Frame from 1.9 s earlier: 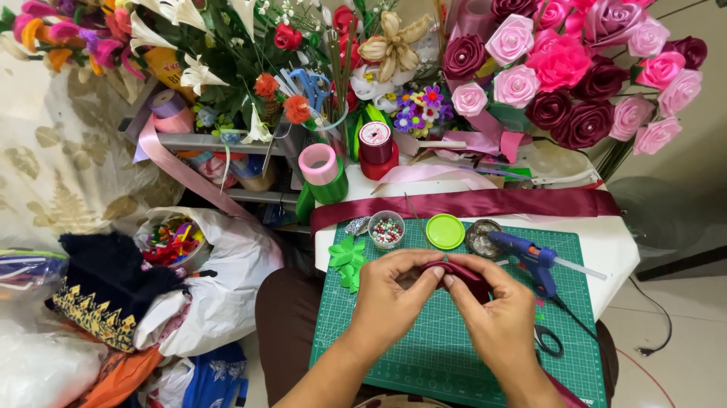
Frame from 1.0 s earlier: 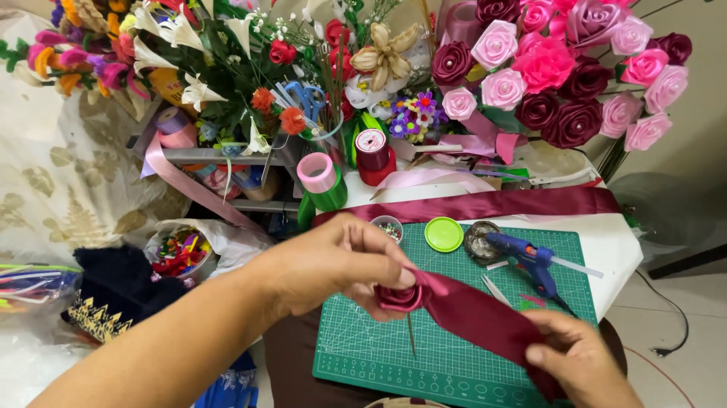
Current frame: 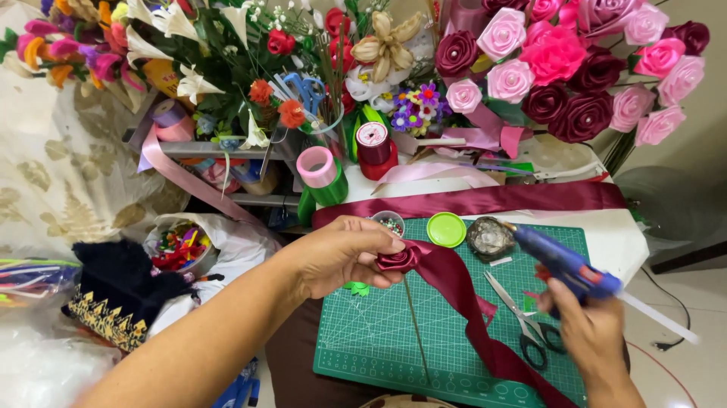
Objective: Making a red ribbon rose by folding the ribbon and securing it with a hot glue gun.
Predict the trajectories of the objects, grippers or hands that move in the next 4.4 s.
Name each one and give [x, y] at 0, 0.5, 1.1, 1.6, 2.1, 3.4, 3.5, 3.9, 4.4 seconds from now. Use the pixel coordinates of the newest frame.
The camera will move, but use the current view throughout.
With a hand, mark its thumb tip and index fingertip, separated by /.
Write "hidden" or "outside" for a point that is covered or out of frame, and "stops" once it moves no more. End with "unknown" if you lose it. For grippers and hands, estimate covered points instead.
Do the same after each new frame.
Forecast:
dark red ribbon rose with stem and ribbon tail: [400, 258] [411, 258] [413, 260] [416, 259] [407, 262] [451, 281] [455, 282] [468, 277] [458, 280]
blue hot glue gun: [565, 266] [524, 327] [526, 321] [525, 321] [556, 249] [529, 258] stops
left hand: [403, 247]/[404, 256] [414, 247]/[410, 253] [419, 249]/[417, 252] [420, 247]/[417, 251] [413, 250]/[413, 256] [457, 270]/[458, 272] [461, 270]/[457, 276] [462, 275]/[465, 260] [452, 287]/[433, 242]
right hand: [551, 281]/[549, 265] [510, 346]/[525, 314] [513, 334]/[514, 319] [516, 340]/[516, 362] [548, 267]/[547, 269] [464, 300]/[461, 280] [468, 301]/[463, 288] [467, 302]/[466, 267] [455, 290]/[452, 274]

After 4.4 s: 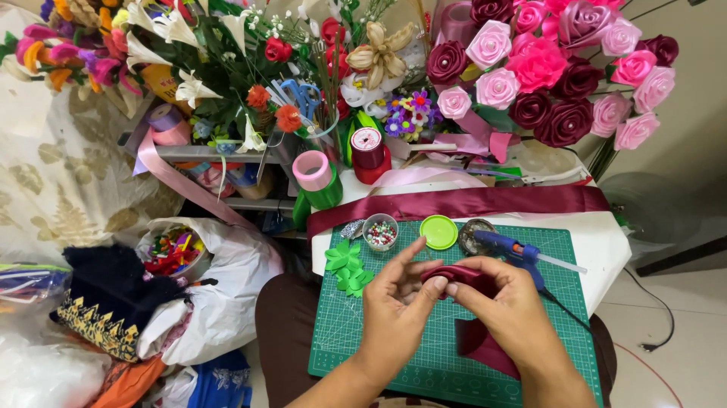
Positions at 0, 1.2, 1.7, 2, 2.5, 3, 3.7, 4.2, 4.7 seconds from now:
dark red ribbon rose with stem and ribbon tail: [450, 275] [431, 261] [434, 268] [440, 271] [443, 272] [444, 278] [438, 285] [401, 264] [388, 255]
left hand: [444, 282]/[426, 239] [419, 252]/[423, 253] [427, 257]/[429, 254] [431, 259]/[432, 254] [439, 266]/[439, 261] [432, 271]/[423, 229] [428, 273]/[430, 272] [403, 247]/[402, 246] [399, 233]/[390, 244]
right hand: [447, 286]/[444, 270] [429, 264]/[445, 247] [444, 271]/[438, 253] [446, 280]/[441, 265] [448, 283]/[445, 269] [454, 285]/[448, 272] [438, 296]/[433, 274] [518, 337]/[509, 311] [551, 347]/[549, 347]

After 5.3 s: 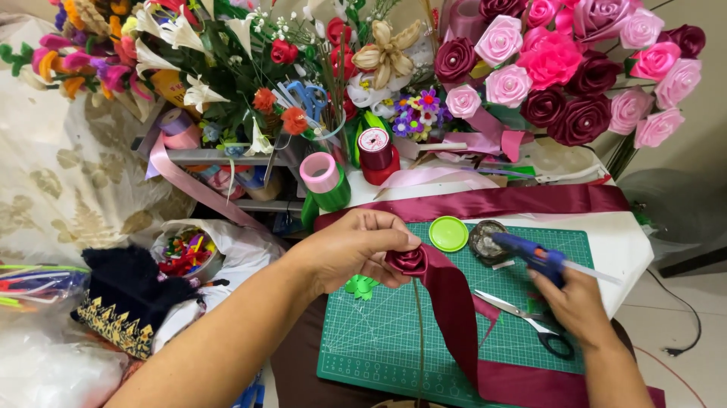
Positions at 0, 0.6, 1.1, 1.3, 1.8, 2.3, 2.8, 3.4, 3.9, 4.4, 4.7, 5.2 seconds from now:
dark red ribbon rose with stem and ribbon tail: [408, 261] [423, 262] [428, 262] [429, 261] [428, 259] [404, 240] [409, 248] [439, 276] [450, 276] [487, 269] [470, 269] [451, 285]
blue hot glue gun: [535, 256] [539, 337] [533, 323] [534, 323] [534, 322] [542, 247] [534, 250] stops
left hand: [418, 243]/[407, 252] [431, 244]/[423, 252] [436, 245]/[427, 252] [438, 245]/[429, 252] [437, 242]/[426, 249] [413, 221]/[402, 230] [419, 228]/[409, 238] [451, 255]/[441, 263] [454, 253]/[447, 259] [474, 256]/[472, 249] [458, 266]/[456, 256] [435, 288]/[422, 241]
right hand: [532, 277]/[536, 275] [526, 352]/[545, 321] [521, 336]/[532, 318] [521, 336]/[534, 321] [527, 342]/[548, 321] [537, 261]/[541, 267] [530, 277]/[544, 248] [454, 308]/[458, 261] [461, 291]/[457, 291] [490, 300]/[477, 261] [466, 277]/[463, 261] [457, 289]/[448, 278]

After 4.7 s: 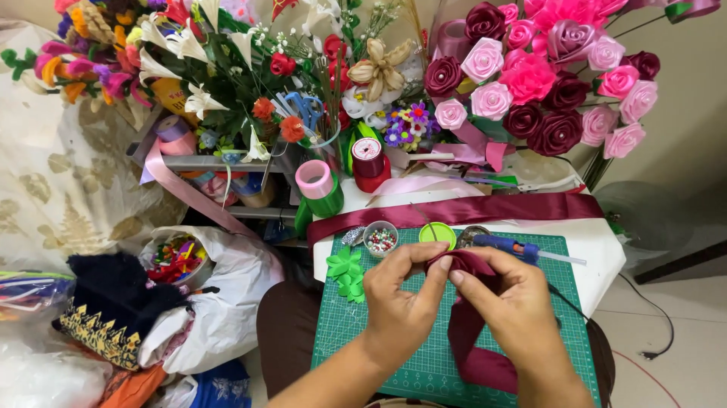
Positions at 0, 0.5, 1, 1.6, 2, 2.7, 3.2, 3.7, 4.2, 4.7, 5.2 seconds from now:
dark red ribbon rose with stem and ribbon tail: [457, 264] [439, 281] [430, 284] [412, 270] [391, 258] [434, 277] [450, 287] [452, 296] [448, 307] [453, 312] [437, 274]
left hand: [446, 259]/[443, 250] [425, 282]/[412, 240] [421, 282]/[419, 263] [397, 261]/[406, 253] [382, 247]/[387, 241] [432, 266]/[435, 268] [443, 276]/[450, 272] [449, 285]/[442, 281] [421, 271]/[445, 252] [453, 304]/[455, 295] [431, 258]/[431, 260]
right hand: [453, 273]/[450, 258] [444, 286]/[436, 276] [436, 289]/[421, 280] [428, 278]/[442, 263] [513, 262]/[511, 256] [443, 281]/[461, 252] [466, 289]/[458, 266] [464, 317]/[460, 286] [460, 310]/[455, 297] [460, 310]/[455, 300] [472, 301]/[475, 270]

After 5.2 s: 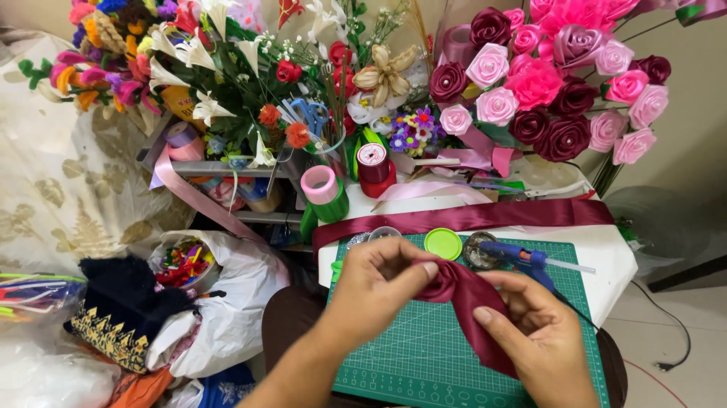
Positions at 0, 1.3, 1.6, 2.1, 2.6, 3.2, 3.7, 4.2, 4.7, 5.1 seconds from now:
dark red ribbon rose with stem and ribbon tail: [441, 282] [412, 255] [418, 258] [421, 258] [414, 256] [396, 236] [401, 247] [355, 229] [424, 271] [444, 264]
blue hot glue gun: [521, 257] [550, 320] [526, 313] [525, 311] [546, 309] [517, 251] stops
left hand: [435, 267]/[435, 269] [418, 243]/[413, 246] [423, 245]/[419, 249] [426, 245]/[419, 250] [420, 242]/[414, 245] [401, 224]/[402, 225] [409, 231]/[408, 236] [361, 214]/[360, 215] [434, 253]/[431, 259] [443, 248]/[443, 252]
right hand: [477, 310]/[480, 278] [537, 336]/[530, 325] [515, 330]/[514, 323] [515, 329]/[516, 337] [538, 331]/[556, 309] [510, 268]/[515, 265] [464, 349]/[463, 284] [559, 392]/[543, 347] [450, 307]/[446, 256] [455, 283]/[446, 268]

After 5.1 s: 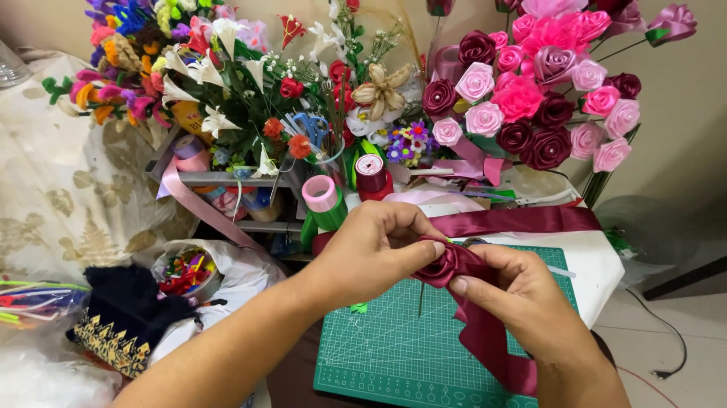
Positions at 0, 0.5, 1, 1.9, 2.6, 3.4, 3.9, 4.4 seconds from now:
dark red ribbon rose with stem and ribbon tail: [441, 264] [457, 272] [440, 290] [435, 294] [429, 288] [403, 256] [413, 250] [422, 248]
left hand: [440, 248]/[440, 252] [443, 269]/[441, 260] [426, 292]/[412, 260] [429, 295]/[425, 269] [428, 288]/[430, 280] [401, 241]/[401, 242] [414, 242]/[415, 240] [418, 243]/[418, 237]
right hand: [452, 283]/[443, 269] [452, 278]/[448, 264] [444, 292]/[443, 288] [437, 295]/[433, 296] [434, 289]/[428, 291] [513, 287]/[499, 273] [434, 242]/[440, 222] [439, 248]/[423, 231]

